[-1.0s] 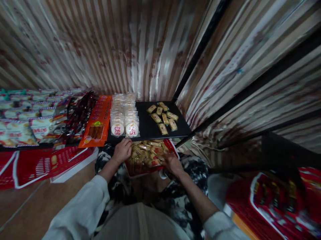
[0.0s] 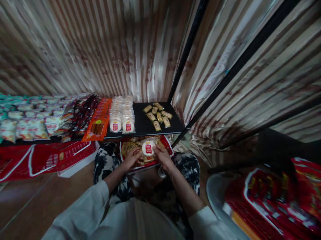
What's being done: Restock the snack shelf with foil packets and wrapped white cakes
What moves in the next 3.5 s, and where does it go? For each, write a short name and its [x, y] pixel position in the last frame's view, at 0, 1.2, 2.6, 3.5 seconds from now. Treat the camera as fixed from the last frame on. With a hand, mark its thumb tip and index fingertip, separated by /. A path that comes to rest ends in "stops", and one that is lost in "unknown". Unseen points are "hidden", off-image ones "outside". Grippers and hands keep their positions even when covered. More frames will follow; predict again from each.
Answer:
wrapped round white cake with red label: [148, 148] [117, 130] stops
left hand: [143, 151]/[143, 150] [113, 130]/[110, 125] [117, 131]/[117, 126] [117, 131]/[118, 125]
right hand: [152, 146]/[149, 148] [119, 126]/[121, 125] [121, 110]/[119, 107] [112, 101]/[115, 98]

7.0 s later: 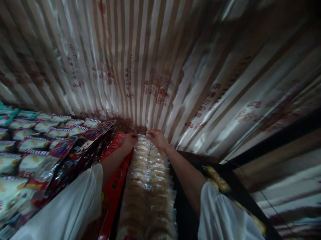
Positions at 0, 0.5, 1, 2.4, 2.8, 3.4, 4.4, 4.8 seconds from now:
left hand: [137, 139]/[139, 138] [137, 137]/[135, 139] [137, 140]/[137, 139] [136, 149]/[136, 149] unknown
right hand: [147, 135]/[145, 135] [149, 137]/[147, 137] [148, 141]/[148, 141] [148, 152]/[146, 153] [147, 152]/[146, 153] [147, 155]/[146, 155] [146, 170]/[145, 170] [147, 164]/[145, 165]

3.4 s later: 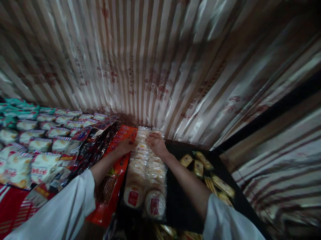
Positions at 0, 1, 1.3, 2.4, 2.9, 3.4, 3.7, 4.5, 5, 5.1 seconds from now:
left hand: [136, 145]/[134, 147] [136, 151]/[134, 150] [135, 148]/[131, 152] [135, 156]/[131, 157] [135, 159]/[133, 158] [132, 166]/[128, 166] [132, 164]/[130, 164] [128, 171]/[128, 171] stops
right hand: [147, 142]/[146, 142] [146, 153]/[145, 153] [147, 148]/[145, 149] [146, 153]/[144, 153] [144, 159]/[144, 159] [145, 159]/[144, 158] [143, 168]/[144, 167] [144, 168]/[144, 166] [145, 174]/[143, 175] [144, 171]/[143, 172]

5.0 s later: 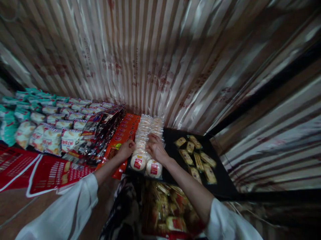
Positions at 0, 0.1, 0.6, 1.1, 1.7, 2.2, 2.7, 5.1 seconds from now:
left hand: [135, 147]/[134, 148] [135, 145]/[134, 147] [134, 151]/[134, 150] [134, 152]/[133, 152] [151, 129]/[153, 130] [153, 127]/[157, 127] [153, 127]/[156, 126] [153, 123]/[153, 123]
right hand: [147, 148]/[146, 149] [147, 146]/[146, 147] [145, 149]/[145, 149] [144, 151]/[145, 150] [169, 125]/[166, 124] [164, 119]/[163, 120] [164, 118]/[164, 119] [163, 124]/[164, 126]

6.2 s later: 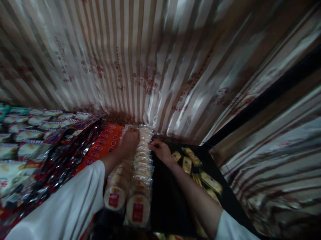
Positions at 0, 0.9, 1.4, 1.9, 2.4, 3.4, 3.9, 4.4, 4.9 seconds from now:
right hand: [149, 145]/[151, 148] [148, 147]/[150, 151] [149, 154]/[151, 157] [150, 151]/[151, 155] [151, 158]/[151, 160] [152, 163]/[153, 166] [148, 173]/[149, 177] [150, 172]/[152, 177] [149, 177]/[150, 181]

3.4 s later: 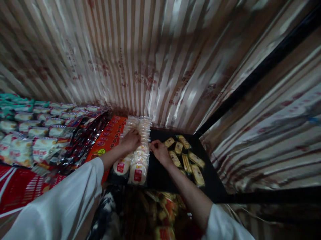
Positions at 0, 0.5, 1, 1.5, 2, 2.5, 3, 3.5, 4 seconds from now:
left hand: [141, 143]/[140, 142] [140, 142]/[140, 142] [140, 146]/[139, 146] [140, 149]/[139, 147] [138, 150]/[138, 150] [139, 179]/[142, 173] [141, 189]/[146, 183] [139, 201]/[145, 190] [148, 191]/[150, 181]
right hand: [150, 143]/[151, 146] [147, 150]/[148, 154] [149, 150]/[150, 154] [148, 153]/[148, 156] [146, 162]/[148, 165] [146, 160]/[147, 164] [173, 178]/[171, 176] [162, 204]/[156, 197] [152, 162]/[154, 152]

